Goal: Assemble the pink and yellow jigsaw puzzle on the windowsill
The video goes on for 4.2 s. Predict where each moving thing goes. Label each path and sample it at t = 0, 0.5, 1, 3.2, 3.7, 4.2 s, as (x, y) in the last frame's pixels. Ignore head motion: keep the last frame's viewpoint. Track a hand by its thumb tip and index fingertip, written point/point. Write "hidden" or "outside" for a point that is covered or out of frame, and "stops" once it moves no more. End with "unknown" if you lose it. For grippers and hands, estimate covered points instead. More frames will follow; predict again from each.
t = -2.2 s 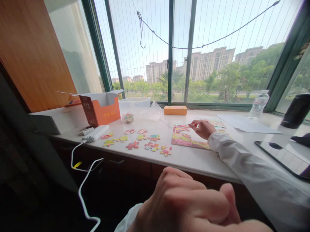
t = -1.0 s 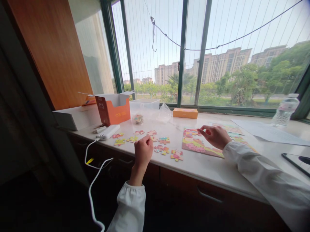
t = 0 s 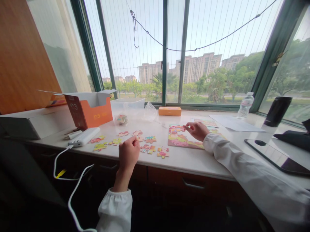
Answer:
right hand: (183, 127)/(186, 131) (183, 127)/(186, 131) (183, 127)/(185, 132) (117, 137)/(129, 134) (135, 137)/(138, 132) (150, 140)/(150, 136)

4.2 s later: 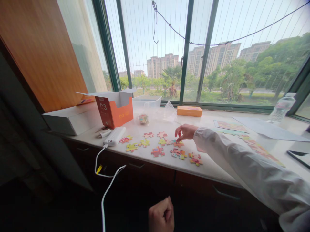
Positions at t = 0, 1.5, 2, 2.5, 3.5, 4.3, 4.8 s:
multicolored joined pair of jigsaw pieces: (178, 153) (178, 153) (178, 153) (178, 153) (178, 153) (178, 153) (178, 145)
left hand: (169, 203)/(169, 224) (135, 148)/(126, 146) (130, 146)/(126, 143) (133, 136)/(127, 136) (155, 139)/(153, 136) (180, 157)/(180, 148) (180, 151)/(178, 138)
right hand: (177, 142)/(176, 137) (143, 147)/(146, 141) (144, 148)/(145, 141) (164, 143)/(162, 138) (200, 139)/(199, 141) (196, 144)/(195, 147) (195, 142)/(194, 143)

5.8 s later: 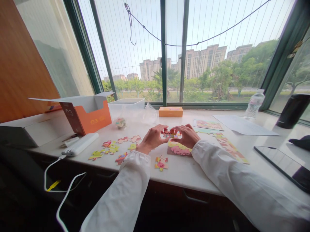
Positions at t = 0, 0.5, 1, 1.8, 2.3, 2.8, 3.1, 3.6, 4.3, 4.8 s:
red jigsaw piece with a blue patch: (121, 159) (121, 159) (121, 159) (121, 159) (121, 159) (121, 159) (121, 159) (123, 162) (119, 165) (125, 161)
multicolored joined pair of jigsaw pieces: (169, 133) (171, 131) (172, 130) (145, 160) (147, 162) stops
left hand: (168, 138)/(169, 128) (170, 139)/(171, 128) (169, 137)/(169, 126) (143, 168)/(146, 160) (137, 166)/(138, 160) (126, 164)/(119, 156) (122, 165)/(119, 156) (122, 165)/(119, 154) (120, 168)/(111, 155) (125, 168)/(117, 156)
right hand: (171, 140)/(171, 131) (174, 137)/(173, 130) (174, 136)/(174, 128) (164, 151)/(163, 148) (159, 161)/(159, 158) (159, 161)/(158, 161) (159, 161)/(159, 161) (159, 156)/(160, 157) (125, 171)/(124, 155) (131, 168)/(130, 154)

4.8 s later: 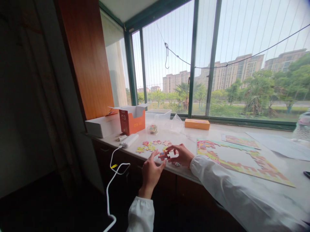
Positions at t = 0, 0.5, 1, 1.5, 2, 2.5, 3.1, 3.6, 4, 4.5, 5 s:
red jigsaw piece with a blue patch: (164, 155) (166, 152) (166, 153) (166, 152) (166, 151) (166, 151) (166, 151) (167, 150) (178, 152) (193, 142) (208, 145)
left hand: (164, 160)/(158, 150) (167, 156)/(165, 146) (166, 157)/(163, 147) (166, 158)/(162, 148) (166, 156)/(162, 146) (166, 156)/(162, 146) (166, 156)/(161, 146) (168, 155)/(162, 145) (180, 157)/(174, 144) (197, 147)/(193, 139) (208, 143)/(210, 142)
right hand: (167, 162)/(166, 151) (170, 159)/(169, 148) (169, 160)/(169, 148) (169, 160)/(169, 149) (169, 158)/(167, 146) (170, 157)/(168, 147) (170, 156)/(169, 149) (170, 158)/(171, 148) (182, 160)/(182, 150) (200, 147)/(198, 140) (215, 148)/(213, 145)

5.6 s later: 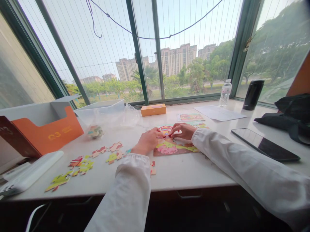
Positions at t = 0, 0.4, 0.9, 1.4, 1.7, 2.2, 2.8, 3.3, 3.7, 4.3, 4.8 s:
left hand: (161, 139)/(166, 137) (161, 139)/(166, 138) (162, 137)/(165, 139) (171, 140)/(170, 140) (159, 136)/(156, 139) (96, 162)/(104, 173) (105, 162)/(112, 168) (106, 161)/(112, 165) (106, 162)/(112, 167) stops
right hand: (171, 137)/(169, 136) (174, 131)/(168, 132) (177, 131)/(171, 134) (177, 130)/(174, 130) (178, 130)/(175, 130) (177, 131)/(173, 130) (173, 130)/(169, 131) (139, 146)/(136, 146) (129, 151)/(128, 149) (135, 159)/(131, 152) (134, 162)/(129, 150)

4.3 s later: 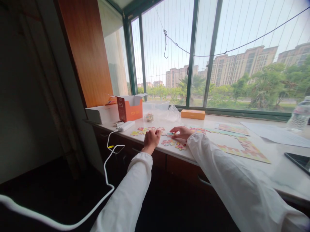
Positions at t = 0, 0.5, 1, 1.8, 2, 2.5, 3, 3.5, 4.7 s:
left hand: (158, 130)/(159, 136) (158, 130)/(158, 136) (157, 130)/(158, 137) (158, 130)/(159, 137) (158, 130)/(159, 136) (158, 131)/(159, 137) (157, 132)/(159, 140) (148, 154)/(153, 142) (153, 153)/(152, 141)
right hand: (172, 138)/(170, 133) (171, 139)/(169, 131) (171, 134)/(169, 130) (171, 140)/(168, 134) (173, 140)/(169, 132) (171, 145)/(169, 141) (171, 145)/(171, 142) (166, 135)/(168, 136) (221, 158)/(224, 163)

